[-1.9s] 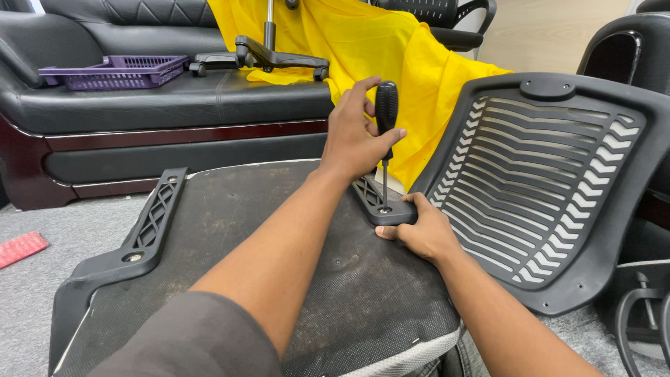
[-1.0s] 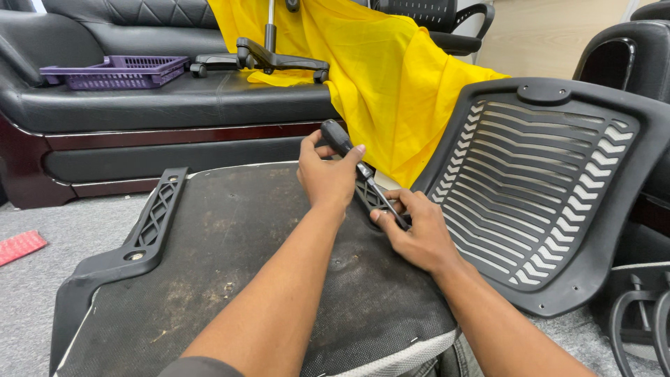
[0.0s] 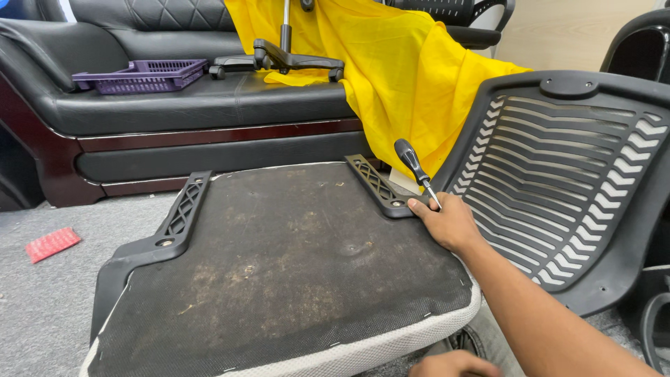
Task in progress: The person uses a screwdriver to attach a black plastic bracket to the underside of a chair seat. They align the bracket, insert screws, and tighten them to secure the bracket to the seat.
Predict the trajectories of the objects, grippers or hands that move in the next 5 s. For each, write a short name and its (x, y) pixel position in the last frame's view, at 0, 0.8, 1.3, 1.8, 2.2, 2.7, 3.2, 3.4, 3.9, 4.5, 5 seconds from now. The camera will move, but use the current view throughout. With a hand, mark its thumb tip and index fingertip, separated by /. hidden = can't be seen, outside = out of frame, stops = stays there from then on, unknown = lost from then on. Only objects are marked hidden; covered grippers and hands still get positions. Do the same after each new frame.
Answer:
black-handled screwdriver: (420, 174) (419, 172) (386, 182) (352, 196) (357, 205) (385, 212) (387, 228) (391, 237) (402, 231) (447, 277) (446, 273)
chair seat with black armrest brackets: (285, 257) (275, 251) (233, 228) (207, 227) (209, 229) (211, 235) (212, 241) (217, 241) (227, 237) (283, 223) (278, 223)
left hand: (488, 344)/(474, 343) (371, 314)/(370, 320) (239, 283)/(243, 285) (163, 275)/(171, 282) (277, 280)/(285, 296) (252, 307)/(261, 315) (221, 331)/(239, 342) (227, 331)/(246, 341) (204, 331)/(220, 334) (182, 288)/(199, 292) (186, 286)/(100, 306)
right hand: (409, 203)/(433, 220) (402, 204)/(428, 217) (358, 211)/(386, 225) (325, 224)/(352, 234) (324, 225)/(348, 236) (356, 206)/(369, 223) (352, 206)/(361, 227) (348, 207)/(354, 224) (357, 214)/(372, 228) (390, 244)/(412, 254) (394, 245)/(399, 266)

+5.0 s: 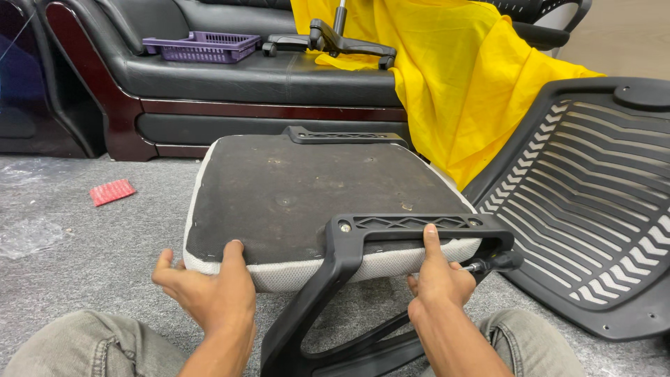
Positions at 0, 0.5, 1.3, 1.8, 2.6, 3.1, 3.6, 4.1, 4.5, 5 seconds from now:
black-handled screwdriver: (482, 266) (514, 217) (431, 201) (428, 193) (435, 138) (456, 148) (469, 153) (470, 156) (477, 154) (481, 156)
chair seat with black armrest brackets: (319, 200) (319, 202) (314, 208) (315, 207) (299, 213) stops
left hand: (237, 244)/(164, 252) (326, 223)/(305, 183) (434, 192)/(427, 197) (427, 187)/(423, 185) (446, 143)/(435, 130) (460, 155)/(450, 133) (470, 161)/(472, 140) (471, 163)/(475, 146) (479, 164)/(477, 143) (503, 153)/(478, 156)
right hand: (431, 233)/(434, 255) (492, 227)/(469, 246) (459, 222)/(442, 253) (451, 208)/(428, 221) (424, 222)/(425, 230) (428, 226)/(426, 235) (428, 227)/(424, 235) stops

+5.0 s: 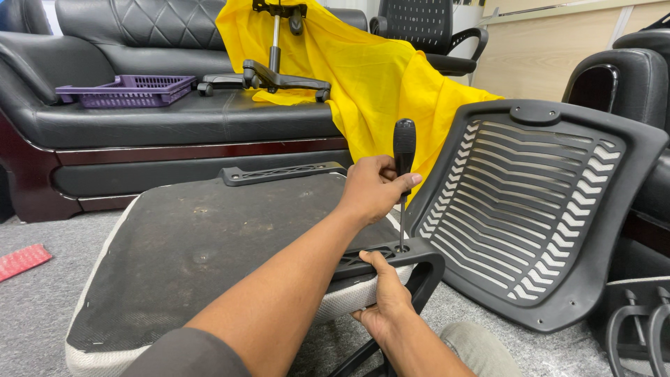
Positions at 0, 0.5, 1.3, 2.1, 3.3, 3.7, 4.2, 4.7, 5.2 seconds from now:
left hand: (420, 176)/(401, 180) (414, 178)/(405, 176) (430, 190)/(400, 187) (415, 178)/(402, 146) (427, 200)/(391, 119) (441, 191)/(404, 111) (429, 176)/(408, 110) (430, 188)/(420, 120) (425, 177)/(416, 115)

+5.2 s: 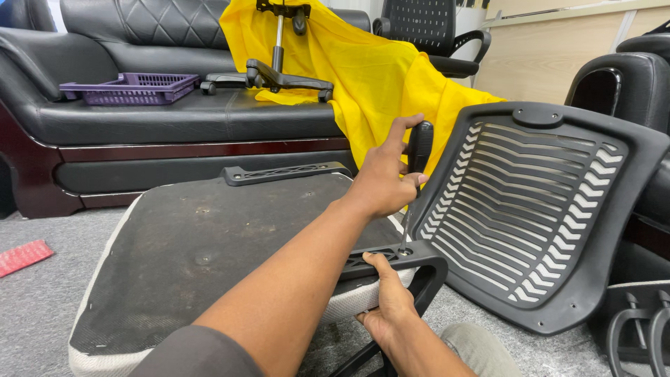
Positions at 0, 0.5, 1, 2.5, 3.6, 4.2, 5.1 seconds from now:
left hand: (427, 180)/(419, 117) (411, 184)/(414, 117) (428, 189)/(415, 114) (439, 178)/(415, 111) (426, 179)/(434, 117) (423, 183)/(425, 118) (426, 174)/(429, 110)

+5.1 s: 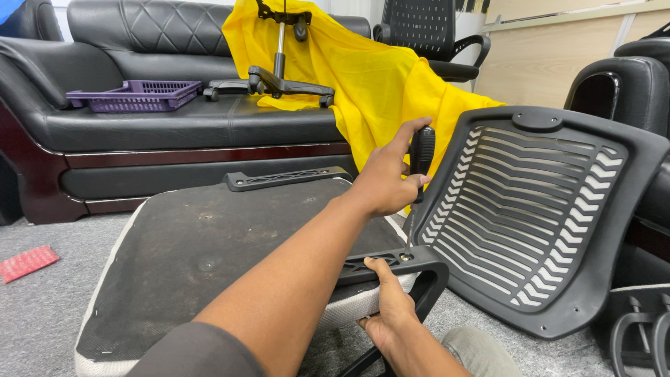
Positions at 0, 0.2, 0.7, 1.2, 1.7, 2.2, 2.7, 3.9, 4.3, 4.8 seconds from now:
left hand: (427, 179)/(429, 116) (430, 186)/(422, 125) (422, 174)/(413, 124) (437, 183)/(412, 127) (436, 178)/(423, 128) (440, 184)/(440, 128) (441, 188)/(447, 128) (444, 188)/(442, 125) (441, 180)/(432, 123) (445, 190)/(443, 118)
right hand: (368, 261)/(370, 276) (369, 260)/(368, 269) (371, 258)/(369, 266) (371, 257)/(368, 264) (394, 246)/(372, 261) (387, 254)/(383, 260) (384, 254)/(387, 262) stops

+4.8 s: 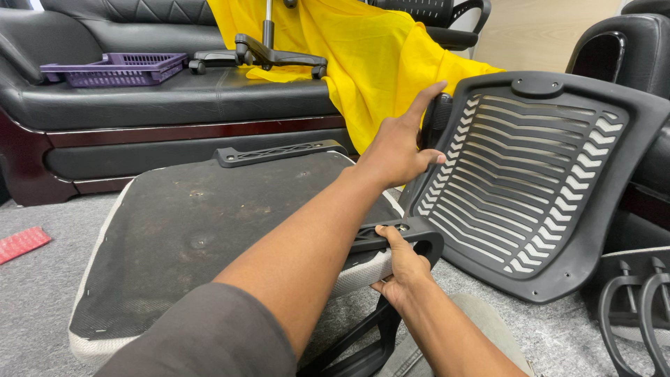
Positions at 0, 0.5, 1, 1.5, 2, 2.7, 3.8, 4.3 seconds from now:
left hand: (443, 160)/(442, 82) (427, 150)/(419, 82) (440, 166)/(454, 95) (441, 161)/(450, 90) (436, 171)/(404, 102) (436, 172)/(433, 154) (449, 159)/(426, 74) (434, 143)/(429, 89)

